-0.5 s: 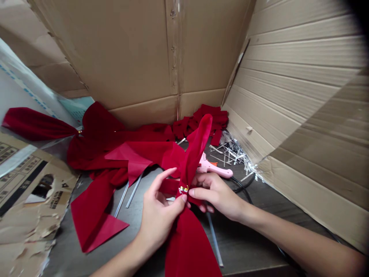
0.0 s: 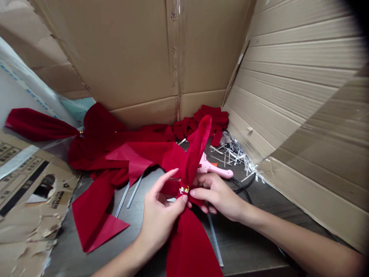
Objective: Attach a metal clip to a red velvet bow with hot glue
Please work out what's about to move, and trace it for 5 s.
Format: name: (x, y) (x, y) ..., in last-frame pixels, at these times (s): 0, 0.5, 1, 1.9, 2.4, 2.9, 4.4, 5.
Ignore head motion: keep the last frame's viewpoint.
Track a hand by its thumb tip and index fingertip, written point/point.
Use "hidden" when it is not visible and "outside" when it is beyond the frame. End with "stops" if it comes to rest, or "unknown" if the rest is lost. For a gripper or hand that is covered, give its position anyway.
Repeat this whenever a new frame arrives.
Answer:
red velvet bow: (184, 192) (184, 191) (184, 193) (187, 195) (188, 197) (190, 193) (198, 197) (188, 193)
left hand: (191, 194)/(179, 171) (190, 193)/(180, 171) (188, 193)/(180, 173) (195, 199)/(186, 176) (191, 201)/(188, 180) (195, 195)/(180, 180) (193, 208)/(199, 200) (190, 195)/(190, 195)
right hand: (190, 193)/(190, 195) (189, 192)/(191, 195) (190, 193)/(190, 194) (186, 190)/(189, 194) (185, 189)/(189, 193) (188, 186)/(194, 187) (192, 188)/(192, 188) (188, 193)/(190, 172)

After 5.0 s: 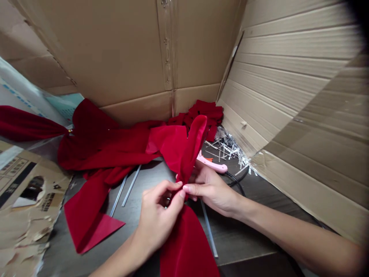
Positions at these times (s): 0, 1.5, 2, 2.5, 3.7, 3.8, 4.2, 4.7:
red velvet bow: (182, 190) (180, 190) (180, 190) (180, 189) (167, 196) (165, 197) (161, 188) (164, 192)
pink hot glue gun: (206, 162) (206, 162) (206, 162) (206, 162) (205, 153) (211, 146) (217, 173) (211, 180)
left hand: (184, 192)/(184, 192) (189, 194)/(177, 194) (189, 193)/(181, 195) (189, 192)/(177, 192) (162, 199)/(170, 193) (160, 199)/(170, 193) (157, 190)/(166, 188) (160, 190)/(168, 187)
right hand: (182, 190)/(184, 169) (182, 187)/(189, 174) (180, 189)/(191, 175) (181, 188)/(192, 178) (212, 160)/(209, 157) (210, 155)/(209, 153) (219, 192)/(203, 186) (215, 198)/(200, 196)

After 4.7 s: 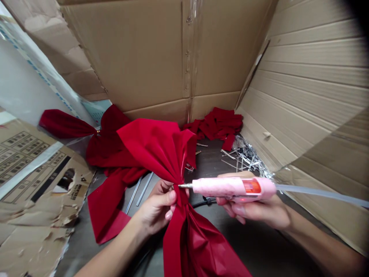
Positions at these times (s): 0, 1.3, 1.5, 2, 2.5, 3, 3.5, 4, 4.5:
red velvet bow: (181, 195) (181, 194) (180, 194) (180, 194) (180, 185) (177, 181) (173, 176) stops
pink hot glue gun: (232, 189) (234, 194) (234, 195) (234, 197) (228, 188) (224, 189) (232, 164) (227, 155) (236, 145)
left hand: (178, 193)/(185, 191) (177, 195)/(185, 192) (178, 194)/(184, 194) (178, 194)/(182, 195) (180, 183)/(177, 177) (179, 178)/(175, 172) (173, 175)/(168, 170) (175, 172)/(172, 172) (176, 174)/(171, 173)
right hand: (235, 210)/(218, 204) (237, 214)/(230, 215) (237, 215)/(232, 217) (237, 214)/(238, 217) (231, 205)/(226, 208) (226, 202)/(221, 204) (229, 175)/(234, 182) (227, 165)/(225, 156) (241, 159)/(239, 151)

